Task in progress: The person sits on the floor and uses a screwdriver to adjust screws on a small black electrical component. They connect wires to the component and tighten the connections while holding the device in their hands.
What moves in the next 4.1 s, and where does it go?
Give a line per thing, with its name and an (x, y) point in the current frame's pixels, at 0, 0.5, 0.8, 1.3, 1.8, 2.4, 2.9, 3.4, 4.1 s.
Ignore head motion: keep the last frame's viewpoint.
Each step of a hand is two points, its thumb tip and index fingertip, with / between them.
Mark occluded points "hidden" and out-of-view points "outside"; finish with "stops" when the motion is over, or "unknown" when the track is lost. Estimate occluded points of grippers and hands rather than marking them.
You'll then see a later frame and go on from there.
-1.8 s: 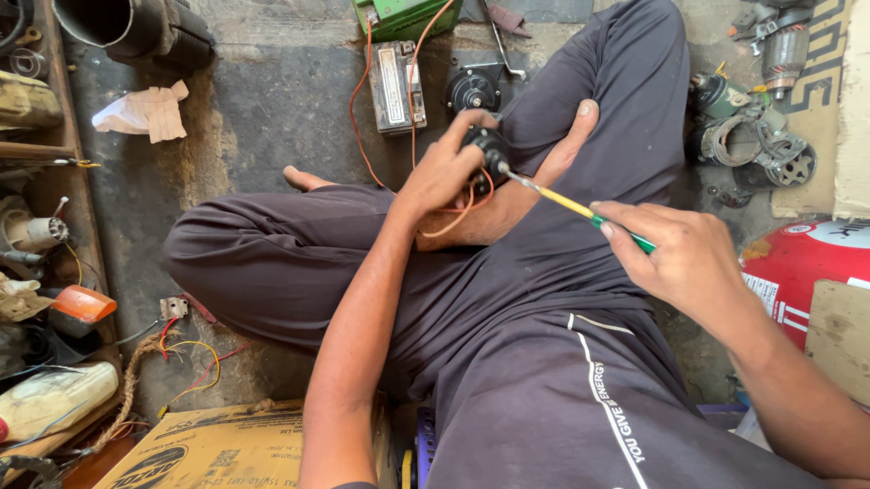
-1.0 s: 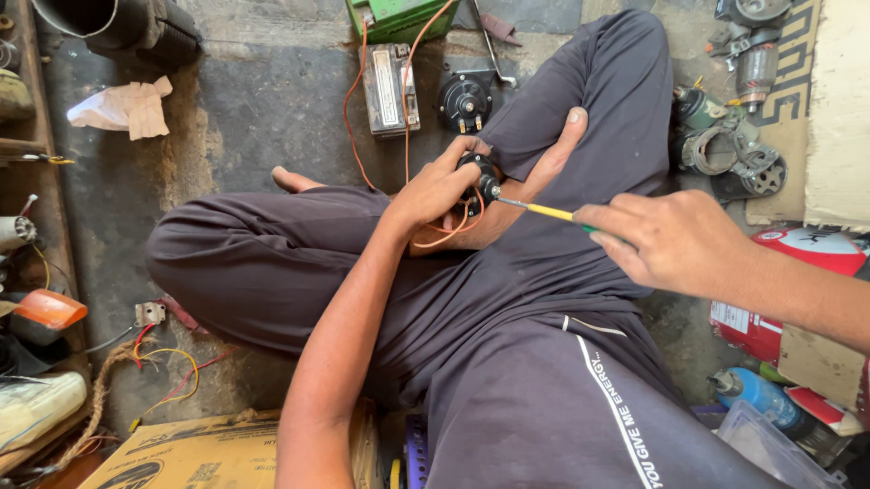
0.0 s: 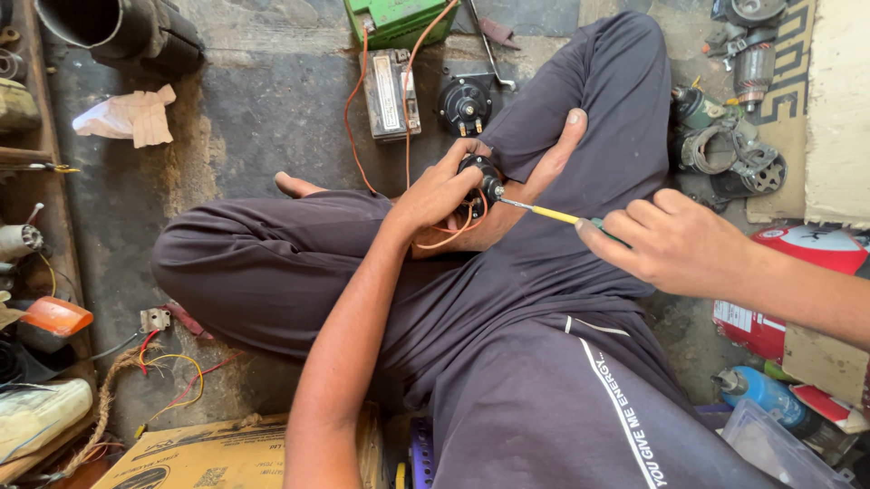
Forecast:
black snail horn: (480, 181) (469, 149) (475, 147) (473, 146) (473, 148) (477, 150) (456, 121) (460, 145) (437, 168)
green and yellow screwdriver: (567, 219) (563, 223) (586, 230) (586, 230) (586, 230) (586, 230) (557, 205) (587, 205) (561, 217)
light orange wire lead: (440, 243) (434, 238) (444, 243) (442, 240) (442, 240) (443, 241) (445, 241) (454, 256) (441, 266)
left hand: (476, 176)/(484, 154) (462, 156)/(464, 118) (469, 156)/(469, 112) (455, 137)/(466, 106) (456, 138)/(466, 110) (462, 138)/(470, 107) (442, 137)/(431, 93) (464, 176)/(460, 108) (423, 143)/(459, 130)
right hand: (625, 248)/(588, 225) (573, 252)/(574, 229) (486, 189)/(488, 168) (494, 173)/(485, 156) (491, 172)/(481, 155) (496, 173)/(483, 156) (566, 219)/(574, 195) (608, 238)/(607, 205) (586, 246)/(579, 213)

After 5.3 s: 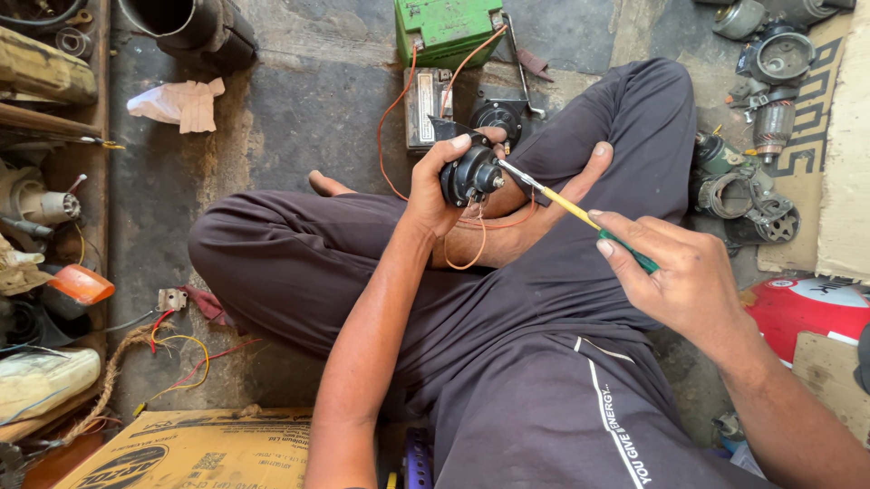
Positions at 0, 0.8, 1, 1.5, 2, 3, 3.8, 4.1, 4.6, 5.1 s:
black snail horn: (469, 168) (470, 186) (470, 187) (466, 181) (421, 140) (447, 157) stops
green and yellow screwdriver: (580, 215) (585, 215) (579, 219) (576, 230) (548, 270) stops
red-orange wire lead: (385, 175) (385, 175) (385, 175) (385, 175) (385, 175) (383, 194) stops
light orange wire lead: (458, 268) (457, 278) (456, 278) (452, 277) (457, 237) (466, 251) stops
left hand: (459, 137)/(499, 135) (474, 176)/(494, 161) (478, 177)/(492, 162) (476, 178)/(488, 155) (393, 119)/(430, 101) (430, 134)/(450, 123) stops
right hand: (603, 245)/(596, 215) (628, 256)/(588, 227) (621, 257)/(586, 231) (602, 246)/(582, 239) (580, 250)/(588, 238) (486, 191)/(484, 175) (477, 185)/(476, 174) stops

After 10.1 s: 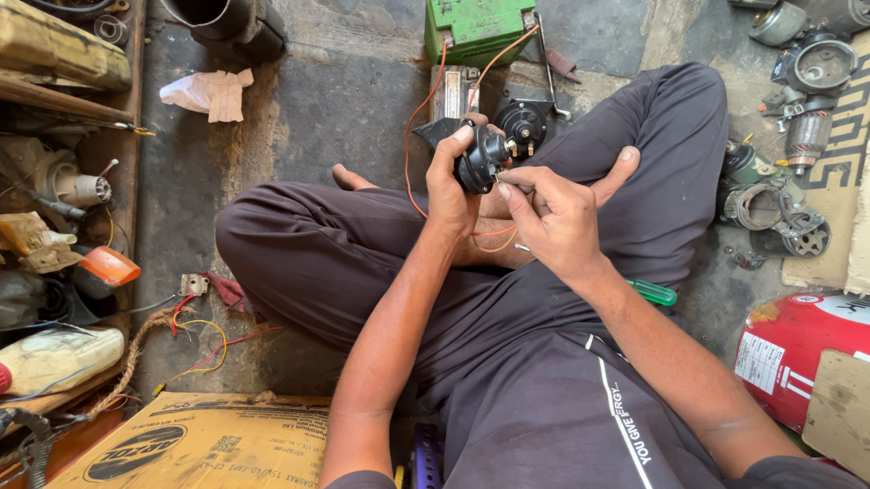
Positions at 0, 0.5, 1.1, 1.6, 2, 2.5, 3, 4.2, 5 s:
black snail horn: (476, 156) (476, 157) (475, 156) (478, 155) (478, 156) (477, 156) (486, 171) (529, 168) (532, 174)
green and yellow screwdriver: (579, 268) (579, 268) (579, 268) (579, 268) (579, 268) (579, 268) (579, 268) (638, 242) (629, 239)
red-orange wire lead: (409, 187) (409, 188) (410, 188) (410, 188) (410, 188) (410, 187) (418, 181) (420, 171) (420, 171)
left hand: (462, 130)/(482, 119) (464, 132)/(483, 119) (461, 132)/(481, 119) (463, 133)/(483, 119) (463, 133)/(483, 118) (463, 133)/(483, 119) (467, 157)/(509, 134) (534, 139)/(559, 161) (538, 143)/(561, 168)
right hand: (504, 186)/(505, 173) (506, 185)/(508, 173) (505, 187)/(507, 174) (508, 186)/(508, 174) (508, 188)/(509, 174) (507, 188)/(508, 175) (577, 189)/(592, 163) (651, 273)/(659, 252) (634, 265)/(641, 243)

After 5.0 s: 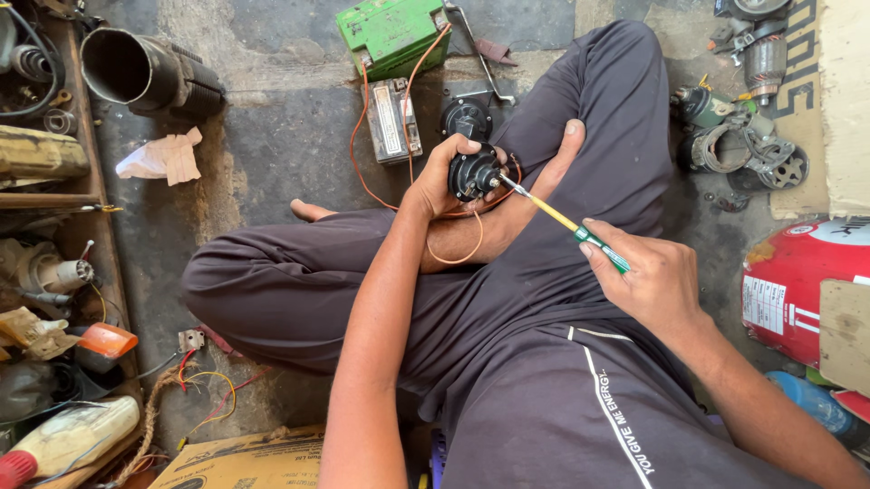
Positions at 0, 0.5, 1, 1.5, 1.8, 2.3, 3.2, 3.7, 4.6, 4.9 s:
black snail horn: (474, 174) (476, 174) (475, 176) (475, 177) (476, 178) (479, 179) (434, 148) (431, 138) stops
green and yellow screwdriver: (568, 224) (571, 222) (563, 224) (562, 221) (559, 225) (570, 227) (559, 246) stops
red-orange wire lead: (372, 196) (372, 196) (372, 196) (372, 196) (372, 196) (372, 196) (361, 195) (360, 214) (354, 219) (353, 218)
light orange wire lead: (449, 262) (449, 263) (447, 263) (447, 265) (447, 266) (448, 265) (448, 251) (456, 239) stops
left hand: (472, 143)/(502, 161) (474, 143)/(505, 162) (475, 146)/(500, 164) (480, 152)/(495, 172) (484, 154)/(494, 172) (491, 159)/(497, 171) (424, 121)/(447, 118) (412, 112)/(429, 106) stops
right hand: (587, 245)/(589, 222) (590, 244)/(595, 220) (583, 255)/(579, 226) (601, 256)/(568, 231) (597, 260)/(566, 234) (597, 232)/(577, 225) (497, 153)/(500, 140) (460, 174)/(459, 165) (453, 173)/(452, 165) (457, 168)/(457, 161)

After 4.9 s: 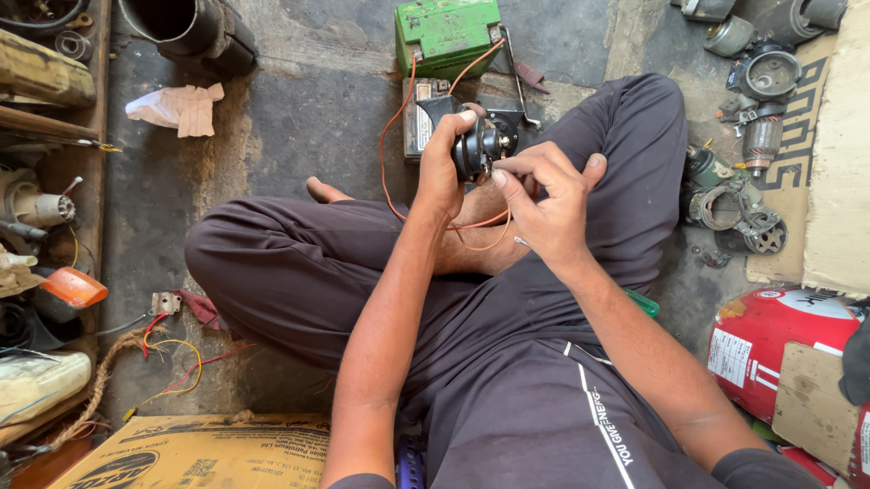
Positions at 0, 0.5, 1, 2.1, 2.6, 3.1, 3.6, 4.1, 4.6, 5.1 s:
black snail horn: (473, 144) (475, 144) (472, 139) (460, 144) (460, 161) (482, 166) (483, 168) (489, 176) stops
green and yellow screwdriver: (585, 276) (585, 276) (585, 276) (585, 276) (579, 280) (595, 252) (588, 260) (595, 273) (598, 263) (597, 258)
red-orange wire lead: (389, 205) (388, 206) (399, 202) (398, 189) stops
light orange wire lead: (476, 249) (475, 250) (474, 246) (463, 253) (460, 270) (473, 273) stops
left hand: (464, 116)/(481, 113) (464, 116)/(483, 112) (459, 112)/(477, 111) (444, 115)/(478, 109) (451, 165)/(494, 132) (483, 183)/(513, 144) (484, 199)/(517, 153) (479, 214)/(529, 173) (485, 208)/(527, 168) (488, 206)/(526, 169)
right hand: (496, 177)/(499, 170) (494, 180)/(494, 173) (510, 174)/(516, 166) (559, 179)/(568, 160) (596, 308)/(601, 280) (613, 291)/(609, 258) (620, 284)/(584, 277) (632, 288)/(591, 303) (608, 297)/(611, 269) (604, 292)/(609, 260)

